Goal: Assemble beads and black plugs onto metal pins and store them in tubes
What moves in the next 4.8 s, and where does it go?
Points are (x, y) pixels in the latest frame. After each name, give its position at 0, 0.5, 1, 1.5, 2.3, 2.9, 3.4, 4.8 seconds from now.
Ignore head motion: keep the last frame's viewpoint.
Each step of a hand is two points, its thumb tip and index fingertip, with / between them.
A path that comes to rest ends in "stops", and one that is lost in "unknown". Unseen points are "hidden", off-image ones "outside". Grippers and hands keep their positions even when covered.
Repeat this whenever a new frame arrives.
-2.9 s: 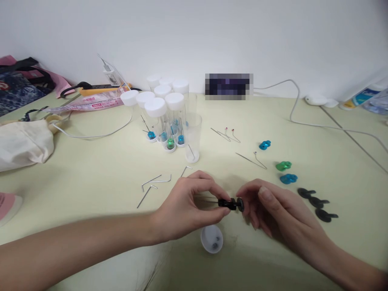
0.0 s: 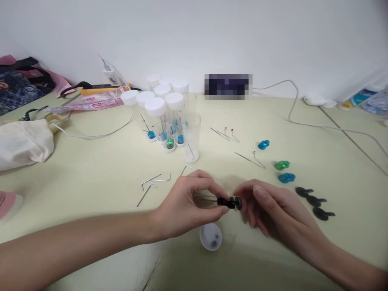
left hand: (227, 212)/(232, 202) (227, 211)/(232, 201) (227, 211)/(232, 201) (227, 211)/(232, 200) (228, 210)/(233, 202) (228, 210)/(232, 201) (226, 210)/(230, 200) (228, 204)/(227, 195)
right hand: (250, 187)/(239, 202) (252, 188)/(239, 202) (252, 187)/(239, 201) (251, 188)/(239, 203) (249, 190)/(237, 201) (251, 188)/(237, 198) (254, 186)/(238, 192) (249, 195)/(239, 199)

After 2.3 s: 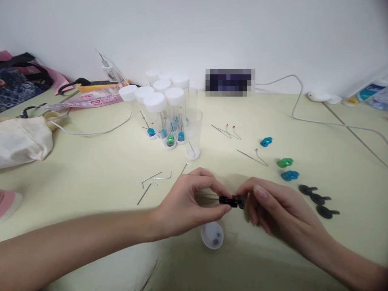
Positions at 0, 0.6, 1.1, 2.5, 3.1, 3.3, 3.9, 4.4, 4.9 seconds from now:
black plug with metal pin: (231, 200) (231, 200) (230, 201) (230, 196) (233, 198) (235, 198) (238, 187) (234, 192) (234, 191)
left hand: (230, 209)/(235, 201) (230, 209)/(235, 200) (229, 208)/(233, 199) (230, 202)/(229, 194) (233, 205)/(236, 197) (235, 204)/(237, 196) (239, 193)/(241, 186) (234, 200)/(240, 192) (235, 198)/(236, 190)
right hand: (252, 188)/(239, 200) (254, 186)/(240, 197) (257, 184)/(240, 190) (252, 194)/(241, 198) (248, 202)/(245, 194) (251, 194)/(245, 188) (247, 196)/(243, 183) (241, 199)/(234, 190) (242, 199)/(236, 191)

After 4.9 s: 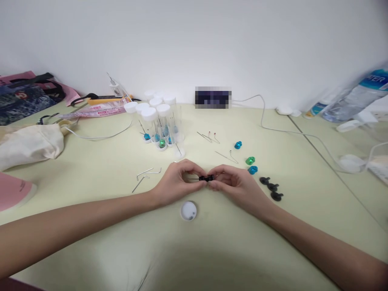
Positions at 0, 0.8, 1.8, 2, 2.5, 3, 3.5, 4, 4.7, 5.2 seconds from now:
black plug with metal pin: (206, 178) (211, 176) (210, 175) (209, 173) (204, 172) (200, 172) (209, 165) (209, 174) (207, 176) (204, 172)
left hand: (206, 182)/(208, 178) (215, 182)/(211, 176) (213, 180)/(212, 174) (211, 177)/(212, 172) (205, 177)/(207, 174) (201, 175)/(204, 173) (207, 195)/(201, 205) (208, 180)/(207, 175) (207, 182)/(205, 175) (204, 179)/(202, 172)
right hand: (210, 183)/(207, 178) (215, 181)/(211, 176) (217, 180)/(213, 174) (215, 179)/(213, 172) (210, 176)/(207, 171) (206, 172)/(201, 171) (215, 165)/(213, 166) (215, 176)/(212, 170) (212, 180)/(212, 174) (234, 161)/(211, 170)

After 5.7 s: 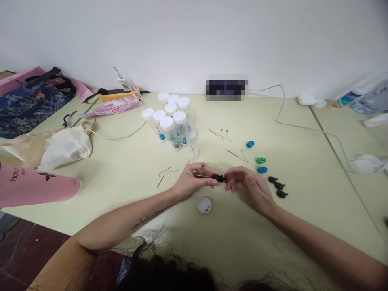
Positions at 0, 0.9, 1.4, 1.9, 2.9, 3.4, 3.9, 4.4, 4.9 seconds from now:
left hand: (219, 185)/(217, 177) (220, 185)/(217, 178) (220, 184)/(216, 177) (220, 184)/(216, 177) (220, 183)/(217, 177) (221, 186)/(218, 179) (223, 192)/(219, 182) (223, 191)/(223, 181) (222, 187)/(223, 177)
right hand: (247, 173)/(225, 175) (247, 172)/(225, 175) (249, 171)/(225, 176) (247, 170)/(227, 181) (245, 173)/(224, 176) (224, 186)/(222, 181) (223, 189)/(222, 189) (224, 185)/(223, 193) (223, 183)/(223, 193)

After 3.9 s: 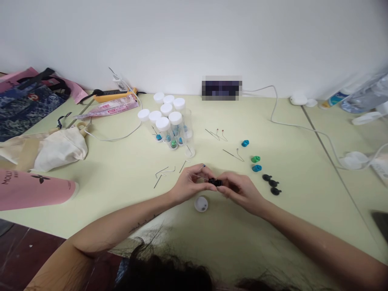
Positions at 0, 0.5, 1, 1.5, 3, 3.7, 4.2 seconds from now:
black plug with metal pin: (215, 182) (215, 180) (214, 177) (207, 174) (216, 151) (206, 165) (205, 170)
clear plastic tube: (189, 145) (189, 145) (189, 145) (189, 145) (210, 154) (208, 163) (207, 161)
left hand: (218, 191)/(214, 180) (219, 189)/(218, 179) (217, 185)/(219, 176) (208, 172)/(221, 172) (220, 161)/(216, 145) (223, 174)/(225, 160) (213, 162)/(206, 146)
right hand: (218, 187)/(218, 188) (219, 183)/(219, 191) (218, 181)/(219, 192) (233, 157)/(223, 150) (257, 149)/(230, 148) (241, 173)/(220, 172) (252, 147)/(240, 141)

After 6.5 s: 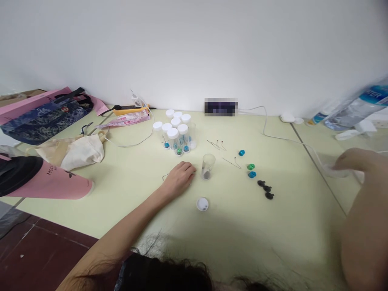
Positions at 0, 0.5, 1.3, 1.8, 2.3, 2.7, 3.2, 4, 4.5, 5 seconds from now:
clear plastic tube: (208, 166) (208, 166) (208, 166) (207, 166) (208, 166) (216, 172) (215, 175) (215, 176) stops
white tube cap: (271, 163) (234, 160) (250, 140) (262, 136) (267, 131) (232, 160) (226, 168) (227, 171) (223, 172) (226, 174)
flat white plastic disc: hidden (236, 170) (225, 182) (225, 182) (225, 182) (225, 182) (225, 182) (225, 182) (225, 182) hidden
left hand: (194, 174)/(197, 175) (186, 167)/(188, 169) (179, 160)/(180, 160) (206, 176)/(203, 158) (207, 176)/(207, 164) (211, 182)/(212, 170) (213, 185)/(215, 171) stops

